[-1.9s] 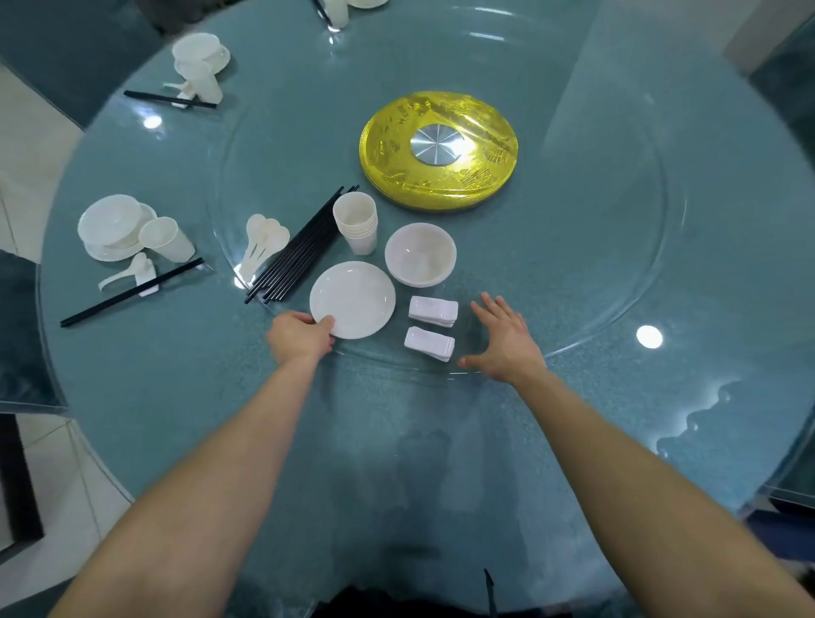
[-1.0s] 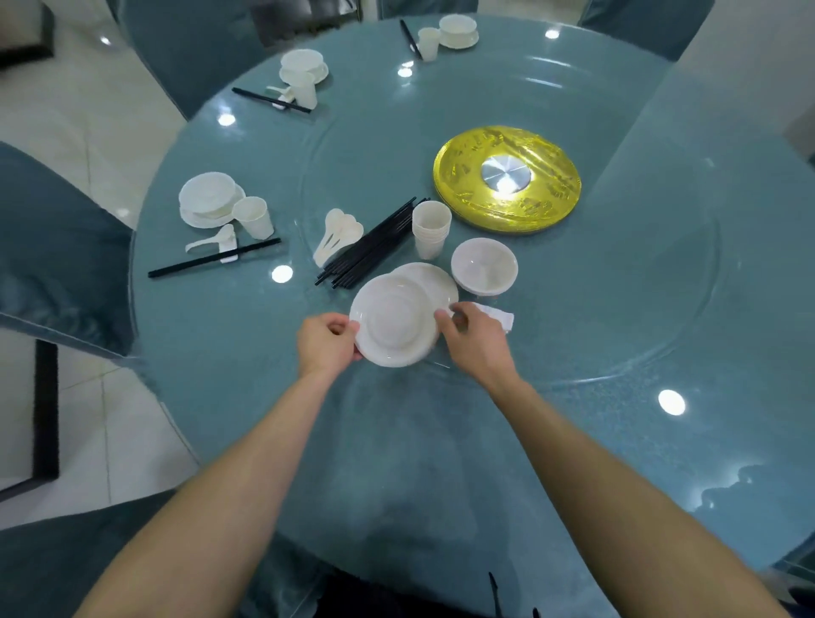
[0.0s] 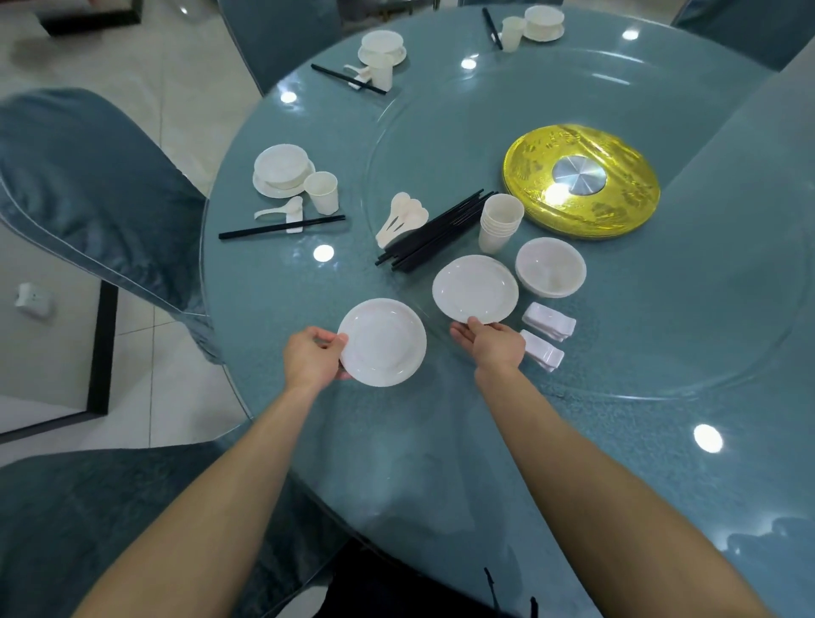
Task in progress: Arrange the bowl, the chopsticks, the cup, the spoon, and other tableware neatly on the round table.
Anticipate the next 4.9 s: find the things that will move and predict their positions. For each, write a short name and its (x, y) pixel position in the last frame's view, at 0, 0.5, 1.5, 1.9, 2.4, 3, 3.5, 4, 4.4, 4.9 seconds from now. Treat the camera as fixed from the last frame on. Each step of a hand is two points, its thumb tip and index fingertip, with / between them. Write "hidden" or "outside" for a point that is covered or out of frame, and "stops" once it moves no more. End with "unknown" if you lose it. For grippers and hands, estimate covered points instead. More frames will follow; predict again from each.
small white plate: (382, 342) (367, 362) (358, 363) stops
white bowl: (550, 266) (550, 266) (550, 266) (550, 266) (550, 266) (557, 270) (562, 262) (569, 251) (525, 244) (364, 337)
left hand: (342, 339)/(336, 344) (334, 352)/(326, 361) (349, 337)/(345, 323) (406, 301)/(404, 291) (508, 265)/(503, 252) (542, 292)/(530, 252) (536, 263)/(530, 240) (537, 254)/(537, 232) (491, 249)/(494, 222) (340, 334)/(340, 313)
right hand: (471, 326)/(476, 326) (410, 353)/(416, 359) (440, 337)/(438, 334) (482, 314)/(475, 315) (568, 280)/(591, 272) (566, 287)/(583, 280) (582, 282)/(586, 286) (589, 269)/(600, 261) (554, 260)/(561, 253) (396, 345)/(400, 347)

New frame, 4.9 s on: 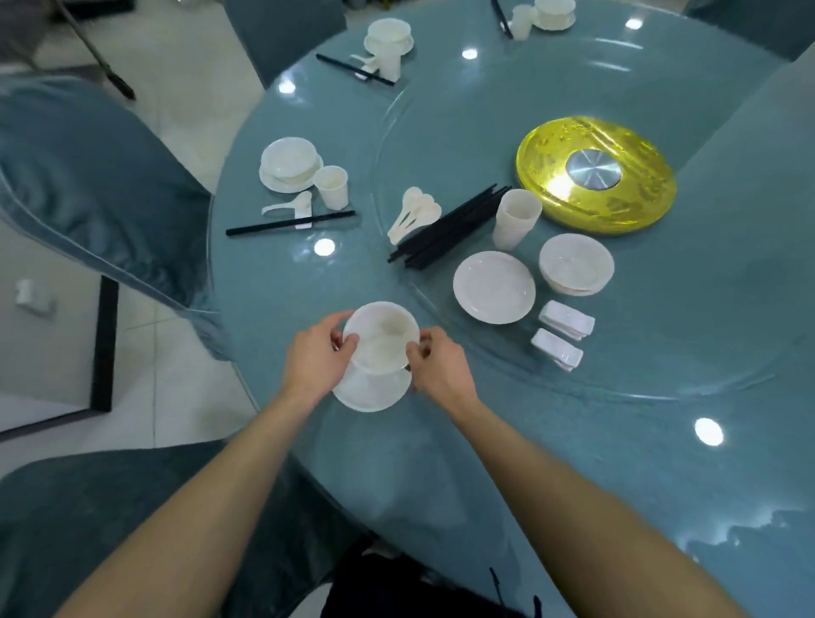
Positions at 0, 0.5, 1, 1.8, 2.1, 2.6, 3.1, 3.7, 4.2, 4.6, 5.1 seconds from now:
small white plate: (372, 381) (372, 381) (372, 381) (372, 381) (372, 381) (372, 381) (372, 381) (377, 374) (377, 365) stops
white bowl: (381, 336) (370, 364) (373, 368) (373, 368) (373, 368) (373, 368) (373, 368) (374, 365) (375, 357) stops
white chopstick rest: (567, 319) (567, 319) (567, 319) (563, 316) (546, 315) (436, 394) (429, 401) (433, 400) stops
left hand: (355, 333)/(354, 311) (343, 353)/(335, 333) (421, 312)/(418, 297) (450, 314)/(451, 300) (434, 309)/(435, 295) (391, 323)/(392, 309) (386, 326)/(387, 312) (405, 409)/(388, 308) (393, 409)/(394, 307) (425, 344)/(396, 286) (430, 257)/(420, 252)
right hand: (412, 345)/(415, 346) (403, 364)/(411, 360) (535, 333)/(534, 330) (565, 324)/(573, 314) (537, 319)/(551, 314) (435, 400)/(446, 394) (429, 405)/(443, 404) (433, 403)/(447, 403) (432, 402)/(446, 400) (423, 395)/(448, 395) (451, 356)/(469, 355)

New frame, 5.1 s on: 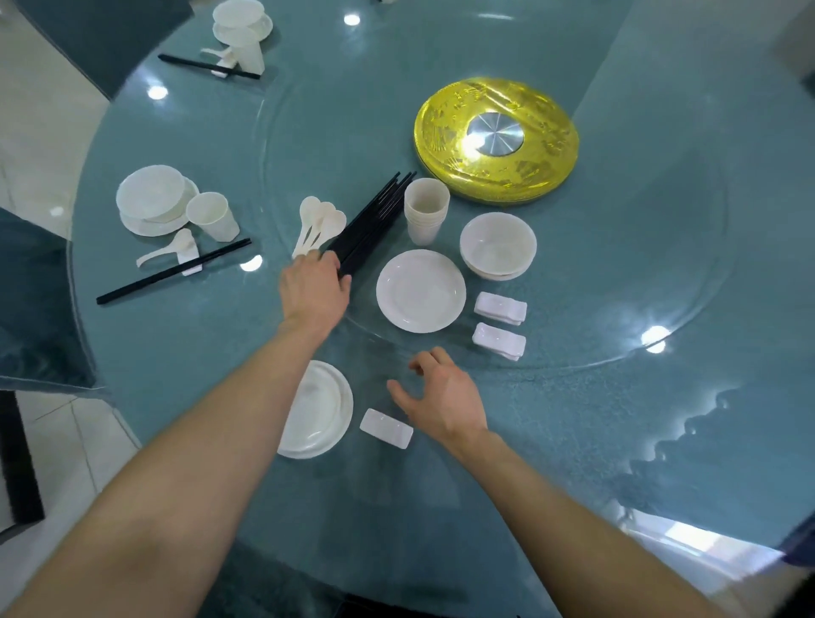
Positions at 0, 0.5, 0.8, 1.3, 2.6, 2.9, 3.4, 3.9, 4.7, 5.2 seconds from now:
pair of black chopsticks: hidden hidden hidden (341, 272) (392, 452) (394, 449) (396, 450) (389, 463) stops
left hand: (344, 273)/(332, 270) (347, 275)/(330, 276) (344, 274)/(333, 279) (325, 307)/(324, 320) (367, 538)/(356, 528) (369, 531)/(354, 514) (364, 534)/(355, 515) (365, 513)/(351, 504) (297, 263)/(292, 262) (301, 259)/(298, 258)
right hand: (392, 379)/(412, 369) (406, 370)/(421, 361) (409, 370)/(424, 364) (395, 342)/(395, 346) (386, 462)/(393, 462) (394, 470)/(399, 465) (394, 470)/(396, 472) (421, 433)/(417, 439) (411, 279)/(408, 285) (413, 274)/(409, 281)

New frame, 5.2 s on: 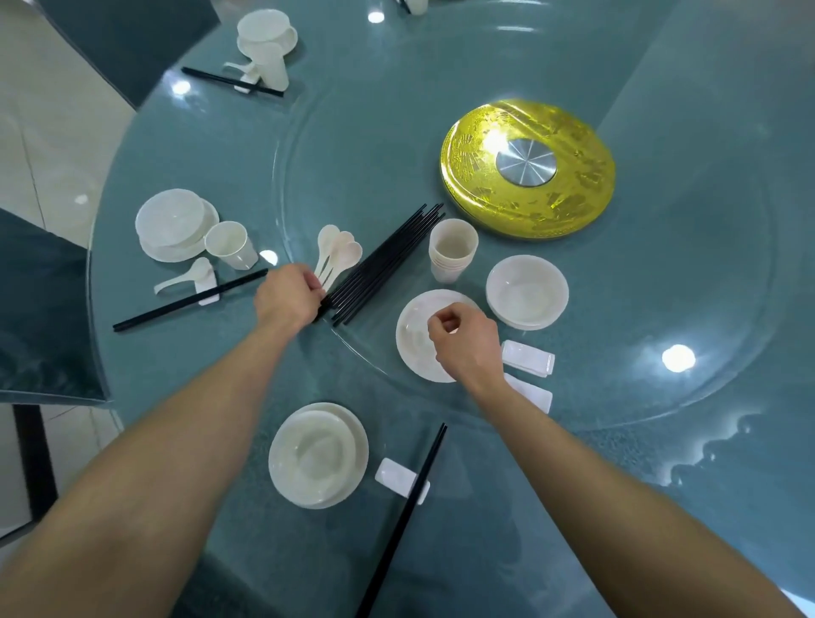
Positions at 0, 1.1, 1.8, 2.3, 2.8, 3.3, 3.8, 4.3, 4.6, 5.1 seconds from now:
white soup spoon: (340, 264) (360, 341) (391, 476) (386, 479) (386, 496) stops
white cup: hidden hidden hidden hidden hidden hidden hidden (473, 272) (498, 271) (525, 281)
stack of white cups: (452, 248) (452, 248) (452, 248) (452, 248) (452, 248) (452, 248) (449, 246) (445, 245) (419, 217) (444, 242)
left hand: (321, 292)/(318, 290) (326, 372)/(335, 380) (358, 511)/(365, 513) (357, 514)/(362, 515) (370, 472)/(375, 473) (447, 314)/(412, 257) (464, 271)/(446, 217) (456, 246)/(426, 228) (438, 212)/(397, 195) (470, 271)/(440, 218)
right hand: (438, 319)/(433, 326) (462, 408)/(457, 410) (470, 499)/(469, 496) (465, 494)/(466, 488) (473, 457)/(473, 452) (522, 361)/(524, 353) (529, 323)/(534, 315) (450, 292)/(475, 250) (485, 295)/(512, 259) (511, 306)/(539, 270)

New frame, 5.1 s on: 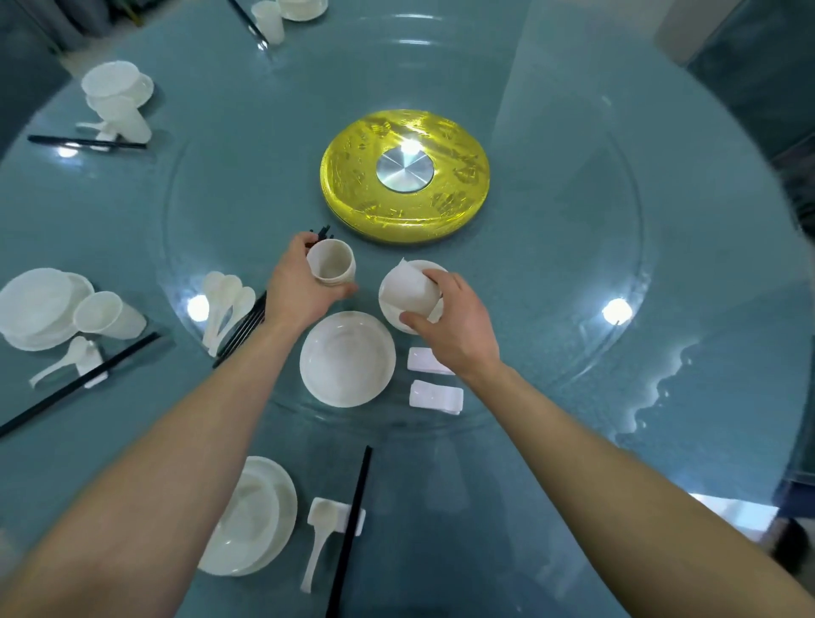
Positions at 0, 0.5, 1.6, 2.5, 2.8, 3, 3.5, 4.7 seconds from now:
white cup: (410, 288) (352, 322) (327, 459) stops
left hand: (361, 289)/(322, 243) (335, 318)/(334, 294) (352, 480)/(322, 436) outside/(315, 568) outside outside outside (698, 600)/(642, 563)
right hand: (405, 315)/(424, 274) (346, 353)/(365, 302) (426, 453)/(434, 414) outside/(496, 565) outside outside outside outside

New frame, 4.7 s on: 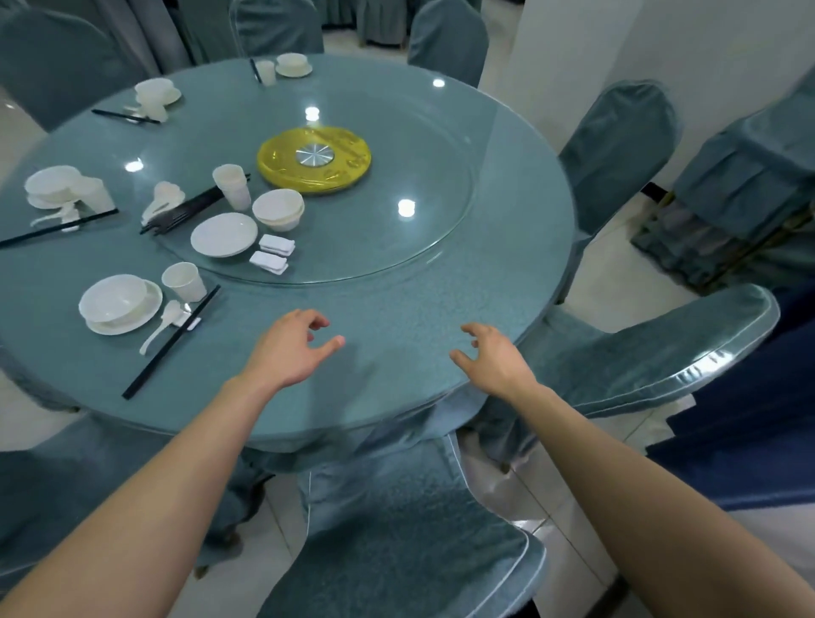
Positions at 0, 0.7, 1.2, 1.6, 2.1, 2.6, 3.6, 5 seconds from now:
left hand: (343, 339)/(327, 327) (399, 339)/(375, 334) (388, 335)/(364, 336) (409, 344)/(385, 347) (412, 350)/(388, 353) (386, 365)/(362, 366) (362, 312)/(343, 316) (326, 295)/(313, 298)
right hand: (454, 350)/(467, 325) (481, 325)/(477, 304) (465, 334)/(455, 316) (473, 329)/(460, 313) (477, 332)/(464, 314) (463, 340)/(450, 323) (420, 288)/(408, 280) (365, 265)/(352, 254)

